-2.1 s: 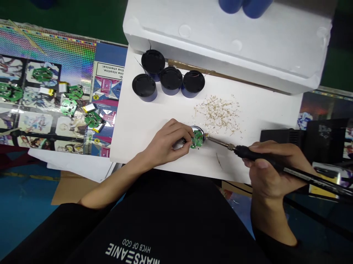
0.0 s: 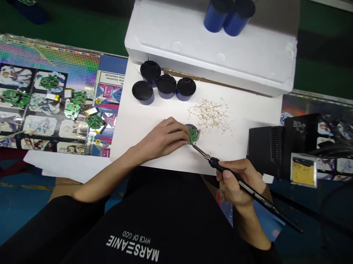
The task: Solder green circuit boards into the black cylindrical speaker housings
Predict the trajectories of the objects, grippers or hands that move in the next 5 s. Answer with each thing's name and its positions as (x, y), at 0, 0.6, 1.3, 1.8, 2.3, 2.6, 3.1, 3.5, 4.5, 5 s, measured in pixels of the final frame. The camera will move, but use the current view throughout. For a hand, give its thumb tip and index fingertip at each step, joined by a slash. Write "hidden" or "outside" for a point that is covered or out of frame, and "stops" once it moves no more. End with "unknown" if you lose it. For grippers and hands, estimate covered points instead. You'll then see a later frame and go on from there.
black soldering iron: (229, 174) (242, 172) (249, 156) (234, 148) (233, 148) (238, 148) (235, 148) (235, 149) (244, 149) (252, 148)
blue-black speaker housing with circuit board: (191, 134) (190, 133) (194, 132) hidden outside hidden hidden hidden hidden hidden
blue-black cylindrical speaker housing: (143, 92) (143, 92) (143, 92) (143, 92) (143, 92) (142, 92) (166, 126) stops
round green circuit board: (50, 82) (50, 82) (50, 82) (50, 82) (50, 82) (50, 82) (46, 82) (82, 95) (204, 137) (216, 140)
left hand: (188, 143)/(190, 142) (187, 142)/(189, 143) (188, 148)/(187, 142) (65, 42)/(37, 35) (94, 12)/outside (152, 102)/(139, 92) (69, 93)/(70, 86) (81, 92)/(73, 91) (214, 142)/(205, 121) (170, 134)/(160, 108)
right hand: (221, 169)/(219, 165) (240, 168)/(237, 165) (240, 154)/(252, 149) (226, 148)/(232, 140) (229, 147)/(231, 140) (233, 148)/(231, 140) (229, 146)/(226, 140) (227, 148)/(226, 140) (198, 152)/(222, 144) (211, 149)/(233, 141)

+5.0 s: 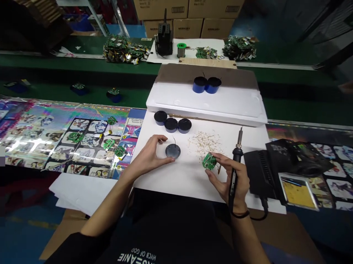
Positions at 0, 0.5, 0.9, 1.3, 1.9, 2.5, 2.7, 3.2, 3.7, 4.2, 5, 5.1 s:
black soldering iron: (236, 167) (230, 167) (221, 165) (206, 167) (206, 166) (202, 164) (206, 161) (201, 164) (204, 154) (205, 152) (201, 153) (202, 154)
blue-black cylindrical speaker housing: (173, 152) (181, 156) (187, 157) (186, 157) (187, 156) (187, 152) stops
round green circuit board: (209, 162) (206, 162) (201, 158) (189, 160) (185, 159) (183, 157) (185, 154) (182, 157) stops
left hand: (174, 158)/(167, 139) (182, 166)/(186, 149) (185, 162)/(188, 150) (183, 156)/(185, 151) (183, 156)/(183, 151) (186, 154)/(186, 153) (186, 157)/(186, 154) (186, 154)/(184, 154) (186, 153)/(185, 154) (186, 151)/(184, 153) (184, 154)/(182, 155) (183, 154)/(181, 155)
right hand: (206, 170)/(220, 162) (204, 170)/(215, 162) (200, 166)/(207, 159) (192, 168)/(192, 159) (191, 168)/(191, 161) (189, 163)/(189, 158) (192, 161)/(191, 156) (186, 164)/(187, 158) (188, 155)/(191, 150) (188, 153)/(194, 149) (186, 155)/(189, 151) (188, 156)/(191, 152)

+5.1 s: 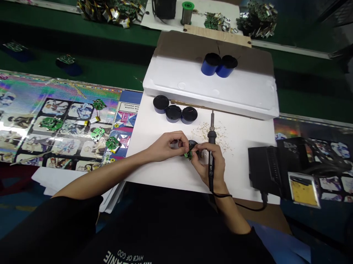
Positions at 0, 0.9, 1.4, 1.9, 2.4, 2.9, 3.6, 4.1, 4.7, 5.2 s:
black soldering iron: (211, 150) (234, 159) (235, 173) (225, 170) (225, 169) (232, 172) (211, 159) (213, 151) (210, 155) (225, 163)
round green circuit board: (189, 153) (193, 152) (193, 152) (192, 152) (192, 151) (193, 151) (193, 152) (195, 148) stops
right hand: (194, 152)/(198, 148) (230, 160)/(229, 146) (231, 168)/(227, 165) (220, 167)/(218, 164) (220, 166)/(218, 163) (227, 167)/(225, 164) (191, 162)/(199, 151) (197, 155)/(198, 146) (194, 156)/(195, 151) (218, 165)/(219, 150)

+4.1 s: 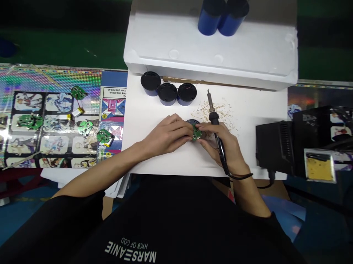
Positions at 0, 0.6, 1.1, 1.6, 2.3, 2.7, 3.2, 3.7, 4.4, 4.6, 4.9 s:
black soldering iron: (217, 133) (213, 139) (233, 147) (240, 172) (231, 168) (230, 168) (232, 167) (260, 150) (239, 139) (235, 137) (233, 137)
left hand: (191, 138)/(192, 138) (192, 140)/(192, 138) (192, 139)/(193, 139) (192, 138)/(193, 140) (192, 138)/(194, 139) (193, 138)/(194, 139) (192, 138)/(193, 139) (191, 138)/(193, 139) (190, 141)/(191, 137) (189, 141)/(189, 135) (190, 141)/(186, 134)
right hand: (198, 140)/(199, 130) (195, 141)/(196, 136) (224, 150)/(225, 133) (229, 162)/(232, 158) (222, 161)/(222, 155) (220, 160)/(220, 156) (223, 160)/(223, 156) (253, 141)/(261, 141) (234, 132)/(233, 128) (231, 135)/(231, 131) (229, 135)/(228, 130)

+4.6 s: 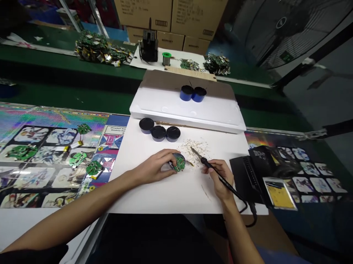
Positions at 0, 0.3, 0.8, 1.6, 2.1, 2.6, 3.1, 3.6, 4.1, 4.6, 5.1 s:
black soldering iron: (212, 169) (212, 169) (212, 172) (213, 167) (217, 171) (215, 170) (215, 171) (224, 170) (201, 167) (197, 164) (201, 170)
blue-black cylindrical speaker housing: (177, 162) (177, 163) (167, 177) (119, 86) (90, 109) stops
blue-black cylindrical speaker housing: (186, 93) (186, 93) (186, 93) (186, 93) (186, 92) (172, 177) stops
round green circuit board: (179, 164) (179, 166) (166, 175) (118, 81) (89, 105) stops
round green circuit board: (84, 128) (84, 128) (84, 128) (84, 128) (84, 128) (84, 128) (77, 126) (143, 134) (174, 148) (176, 155) (181, 161)
left hand: (175, 172)/(174, 167) (175, 172)/(173, 165) (155, 176)/(153, 163) (130, 90)/(127, 86) (192, 101)/(189, 87) (171, 196)/(170, 166) (80, 128)/(75, 126) (146, 137)/(143, 129) (177, 151)/(175, 148) (179, 153)/(174, 148) (182, 158)/(179, 148)
right hand: (209, 167)/(209, 163) (208, 167)/(207, 163) (206, 170)/(206, 163) (208, 168)/(202, 162) (211, 170)/(204, 164) (205, 172)/(203, 164) (205, 171)/(204, 163) (217, 168)/(214, 160) (176, 171)/(187, 162) (177, 168)/(183, 157) (178, 172)/(189, 161)

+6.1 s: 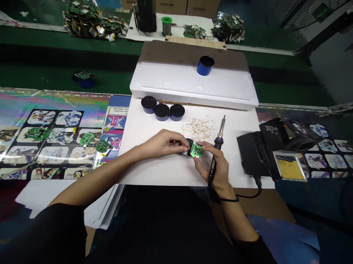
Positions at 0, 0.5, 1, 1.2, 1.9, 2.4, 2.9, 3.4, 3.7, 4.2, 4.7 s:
black soldering iron: (215, 155) (204, 152) (208, 145) (208, 146) (216, 153) (232, 154) (222, 161) (219, 161) (218, 161) (229, 154) (204, 152)
round green circuit board: (196, 150) (186, 148) (181, 147) stops
left hand: (189, 151)/(190, 150) (187, 148)/(186, 148) (185, 151)/(186, 152) (186, 150)/(186, 150) (182, 148)/(181, 150) stops
right hand: (196, 158)/(202, 147) (188, 156)/(189, 146) (189, 147)/(194, 140) (189, 147)/(194, 140) (202, 153)/(203, 146) (226, 149)/(224, 146) (214, 157)/(215, 154) (211, 159)/(211, 156) (210, 159)/(210, 155) (225, 152)/(226, 146) (187, 158)/(190, 149)

